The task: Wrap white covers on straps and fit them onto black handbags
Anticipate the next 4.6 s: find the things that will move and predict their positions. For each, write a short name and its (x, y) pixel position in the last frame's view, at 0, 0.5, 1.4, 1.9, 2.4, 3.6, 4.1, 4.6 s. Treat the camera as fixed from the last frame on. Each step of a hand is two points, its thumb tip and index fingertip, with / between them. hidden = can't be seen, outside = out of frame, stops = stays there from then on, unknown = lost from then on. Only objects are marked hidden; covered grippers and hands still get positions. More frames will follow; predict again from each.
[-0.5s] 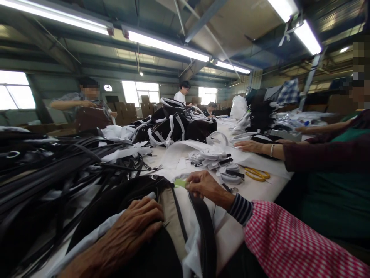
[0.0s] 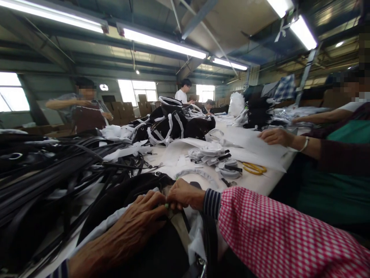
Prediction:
black handbag with beige lining: (145, 228) (145, 228) (147, 233) (152, 214) (157, 208) (153, 204) (153, 203) (145, 217)
coiled white-wrapped strap with clasp: (211, 150) (211, 150) (211, 150) (211, 150) (211, 150) (211, 150) (211, 150) (194, 142)
left hand: (158, 222)/(171, 216) (162, 225)/(162, 219) (161, 220)/(163, 222) (159, 191)/(161, 193) (168, 196)/(169, 202) (167, 205)/(174, 210) (167, 204)/(173, 210) (170, 220)/(175, 226)
right hand: (165, 202)/(169, 206) (162, 207)/(162, 204) (172, 227)/(173, 224) (167, 194)/(167, 191) (174, 199)/(171, 198) (201, 155)/(198, 153) (216, 152)/(211, 145) (203, 136)/(204, 142)

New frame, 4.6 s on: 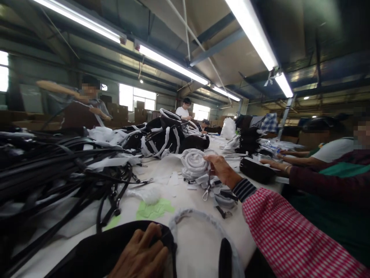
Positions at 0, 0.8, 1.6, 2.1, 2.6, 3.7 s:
black handbag with beige lining: (124, 253) (119, 259) (114, 271) (114, 271) (125, 271) hidden
coiled white-wrapped strap with clasp: (195, 162) hidden (174, 202) (179, 206) (185, 202) (182, 204)
left hand: (156, 259)/(162, 269) (169, 254)/(161, 264) (160, 269)/(164, 267) (156, 259)/(160, 270) (161, 250)/(155, 261) unknown
right hand: (204, 157)/(204, 163) (160, 197)/(162, 199) (175, 212)/(177, 211) (177, 201)/(173, 204) (221, 233)/(223, 237) (197, 230)/(192, 229)

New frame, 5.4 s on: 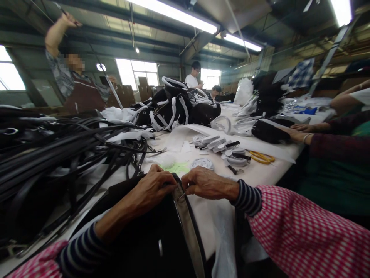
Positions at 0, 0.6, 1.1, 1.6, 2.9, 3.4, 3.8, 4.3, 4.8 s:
black handbag with beige lining: (145, 232) (148, 230) (145, 230) (143, 233) (146, 223) (146, 219) stops
left hand: (177, 186)/(177, 192) (167, 186)/(166, 196) (153, 194)/(164, 194) (160, 194)/(160, 199) (174, 180)/(172, 185) (174, 175)/(169, 181) (174, 189)/(177, 188) (176, 179)/(175, 183) (176, 181)/(174, 184)
right hand: (189, 194)/(187, 195) (186, 191)/(182, 194) (179, 194)/(175, 195) (176, 197)/(173, 198) (187, 190)/(178, 191) (176, 187)/(175, 186) (177, 178)/(183, 182) (190, 172)/(182, 166) (181, 165)/(183, 165)

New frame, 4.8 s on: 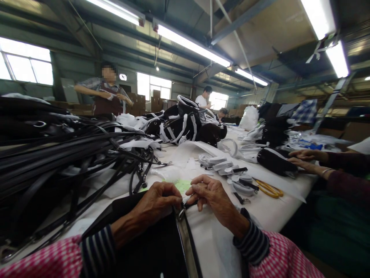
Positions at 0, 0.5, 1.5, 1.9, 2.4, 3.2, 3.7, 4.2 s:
black handbag with beige lining: (150, 243) (149, 245) (149, 220) (147, 209) (155, 229) (152, 232) (153, 224) hidden
left hand: (184, 201)/(180, 204) (184, 194)/(179, 202) (182, 192)/(177, 200) (182, 193)/(176, 202) (183, 193)/(179, 201) (185, 198)/(178, 205) (184, 196)/(179, 205) unknown
right hand: (192, 185)/(193, 185) (183, 188)/(185, 194) (178, 188)/(180, 194) (177, 188)/(180, 195) (177, 186)/(182, 194) (181, 197)/(184, 200) (186, 196)/(187, 199) (213, 202)/(204, 192)

